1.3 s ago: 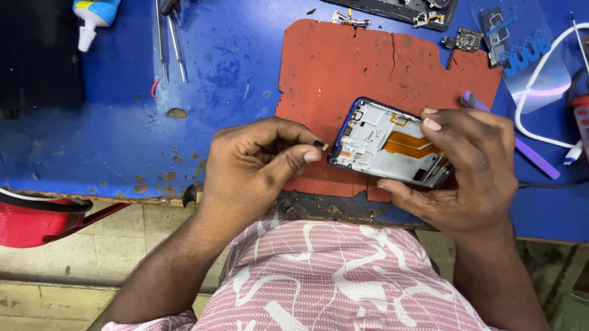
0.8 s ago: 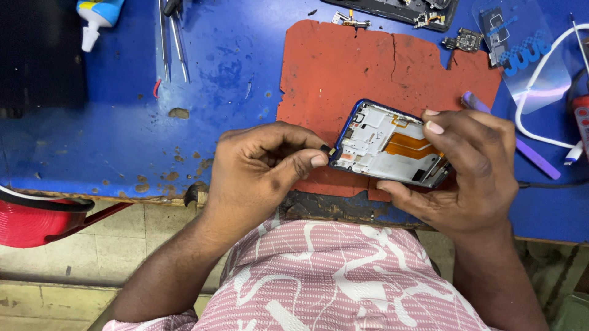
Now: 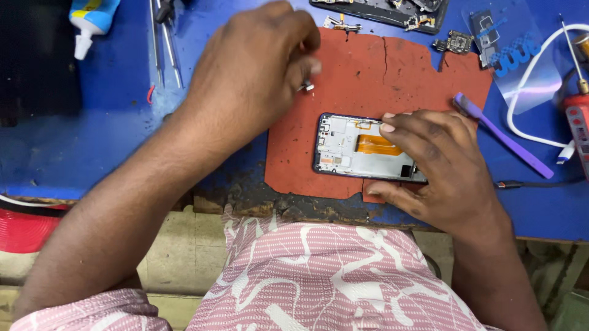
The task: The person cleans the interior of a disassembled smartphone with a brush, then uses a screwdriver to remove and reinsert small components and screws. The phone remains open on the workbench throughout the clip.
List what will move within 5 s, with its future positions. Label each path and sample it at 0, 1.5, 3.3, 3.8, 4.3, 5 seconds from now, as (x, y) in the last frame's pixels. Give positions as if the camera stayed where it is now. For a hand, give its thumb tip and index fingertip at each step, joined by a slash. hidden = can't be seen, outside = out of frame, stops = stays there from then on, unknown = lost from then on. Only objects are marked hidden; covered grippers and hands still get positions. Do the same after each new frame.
small black camera module: (306, 86) (291, 94) stops
small metal motor with orange flex tab: (337, 24) (343, 168) (346, 89) stops
left hand: (315, 63)/(306, 48) (335, 190)/(328, 174) (307, 140)/(301, 131) (307, 143)/(303, 132) (306, 144)/(303, 132) (348, 214)/(364, 191)
right hand: (368, 193)/(388, 129) (355, 175)/(365, 161) (359, 65)/(355, 37) unknown

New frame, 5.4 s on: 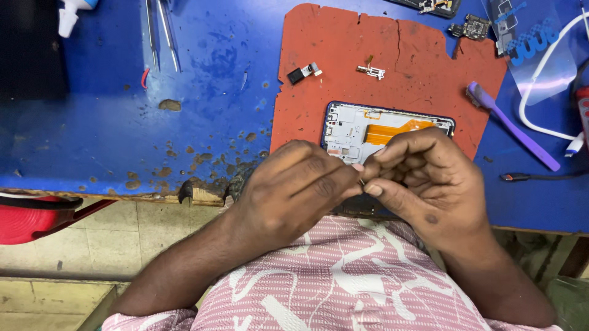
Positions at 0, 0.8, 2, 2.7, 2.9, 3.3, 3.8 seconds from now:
small silver L-shaped bracket: (363, 183) (371, 161) (348, 145) (407, 117) (427, 114) (437, 112) (455, 101)
left hand: (356, 192)/(355, 170) (350, 177)/(338, 150) (307, 168)/(324, 148) (292, 108)/(289, 82) (291, 94)/(287, 67) (288, 89)/(291, 76) (333, 141)/(344, 124)
right hand: (378, 185)/(387, 158) (381, 159)/(384, 147) (362, 154)/(361, 140) (423, 119)/(429, 114) (443, 113)/(450, 110) (452, 116)/(460, 115) (399, 165)/(427, 135)

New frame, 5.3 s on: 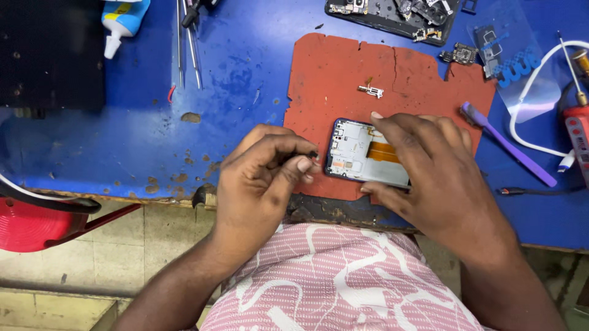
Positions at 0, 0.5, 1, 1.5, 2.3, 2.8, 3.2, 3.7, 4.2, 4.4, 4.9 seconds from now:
open blue smartphone frame with orange flex cable: (382, 154) (394, 146) (392, 147) (391, 149) (392, 154) (397, 149) (401, 148) (400, 149) (389, 153) stops
small black camera module: (313, 156) (323, 153) (329, 157) (330, 163) (324, 160) (321, 158) (325, 158) (326, 155) (313, 156) stops
left hand: (304, 158)/(311, 150) (315, 161)/(318, 155) (321, 163)/(324, 160) (325, 166)/(321, 160) (323, 167)/(323, 137) (313, 161)/(329, 121) (320, 163)/(326, 124) (325, 164)/(328, 126) (326, 158)/(322, 123) (326, 160)/(320, 125) (327, 162)/(321, 121)
right hand: (369, 191)/(376, 118) (362, 175)/(412, 106) (357, 174)/(403, 112) (356, 176)/(398, 119) (365, 181)/(388, 127) (368, 179)/(401, 120) (372, 177)/(409, 119) (375, 177)/(409, 117) (369, 181)/(395, 127) (371, 181)/(393, 127) (370, 185)/(389, 127)

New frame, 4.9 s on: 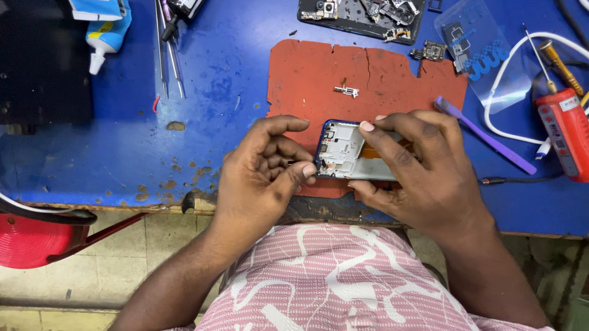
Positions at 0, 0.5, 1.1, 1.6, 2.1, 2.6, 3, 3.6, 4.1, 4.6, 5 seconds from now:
small black camera module: (296, 164) (300, 167) (306, 166) (312, 166) (310, 165) (307, 163) (310, 164) (314, 165) (322, 169) (327, 180) (329, 177)
left hand: (309, 166)/(301, 126) (314, 170)/(316, 122) (316, 168)/(318, 122) (310, 179)/(323, 125) (303, 176)/(316, 137) (297, 172)/(311, 126) (302, 176)/(302, 108) (305, 170)/(310, 155) (306, 174)/(312, 160) (308, 171)/(315, 143) (308, 167)/(310, 149)
right hand: (354, 186)/(366, 130) (344, 190)/(355, 140) (341, 183)/(337, 162) (340, 179)/(338, 160) (333, 181)/(333, 166) (348, 192)/(350, 119) (348, 189)/(355, 124) (349, 190)/(369, 131) (350, 190)/(374, 133) (348, 197)/(374, 140) (357, 192)/(375, 142)

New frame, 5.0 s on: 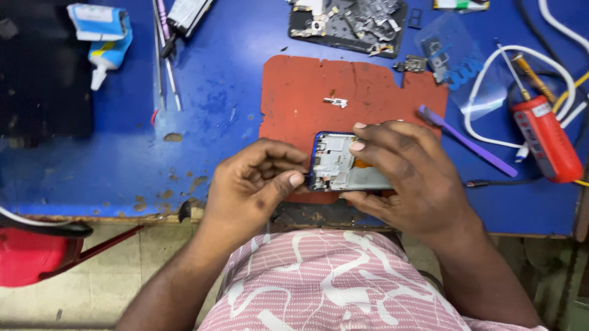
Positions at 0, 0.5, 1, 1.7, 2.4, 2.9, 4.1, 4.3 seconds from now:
open blue smartphone frame with orange flex cable: (363, 164) (362, 166) (350, 158) (348, 159) (345, 173) (352, 172) (346, 172) (346, 172)
small black camera module: (318, 183) (322, 182) (307, 173) (306, 174) (302, 180) (310, 181) hidden hidden
small silver L-shaped bracket: (407, 125) (407, 125) (407, 125) (407, 125) (395, 127) hidden (332, 160) (327, 158)
left hand: (299, 175)/(301, 158) (303, 174)/(307, 154) (282, 154)/(283, 133) (292, 178)/(296, 155) (304, 197)/(314, 130) (303, 196)/(313, 130) (319, 158)/(321, 159) (316, 160)/(317, 161)
right hand: (347, 197)/(359, 149) (342, 201)/(355, 147) (331, 197)/(334, 136) (440, 136)/(447, 135) (404, 131)/(408, 124) (413, 139)/(419, 134) (355, 157)/(354, 139) (341, 166)/(342, 147)

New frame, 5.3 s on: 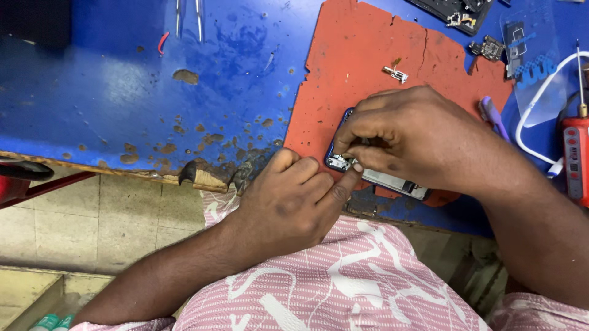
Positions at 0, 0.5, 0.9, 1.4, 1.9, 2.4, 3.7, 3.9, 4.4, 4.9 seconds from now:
small silver L-shaped bracket: (352, 160) (360, 152) (367, 145) (364, 142) hidden hidden hidden hidden hidden hidden
left hand: (338, 197)/(357, 168) (335, 201)/(353, 176) (325, 163)/(338, 145) (346, 163)/(355, 148) (353, 162)/(370, 141) (338, 157)/(352, 146) (336, 164)/(339, 138) (330, 155)/(332, 141) (337, 150)/(344, 135) (378, 139)/(372, 133)
right hand: (353, 157)/(343, 143) (382, 147)/(379, 134) (382, 152)/(383, 140) (376, 147)/(379, 137) (380, 153)/(384, 136) (374, 173)/(373, 159) (363, 184)/(363, 163) (366, 183)/(366, 163) (372, 183)/(375, 164) (395, 168)/(404, 151)

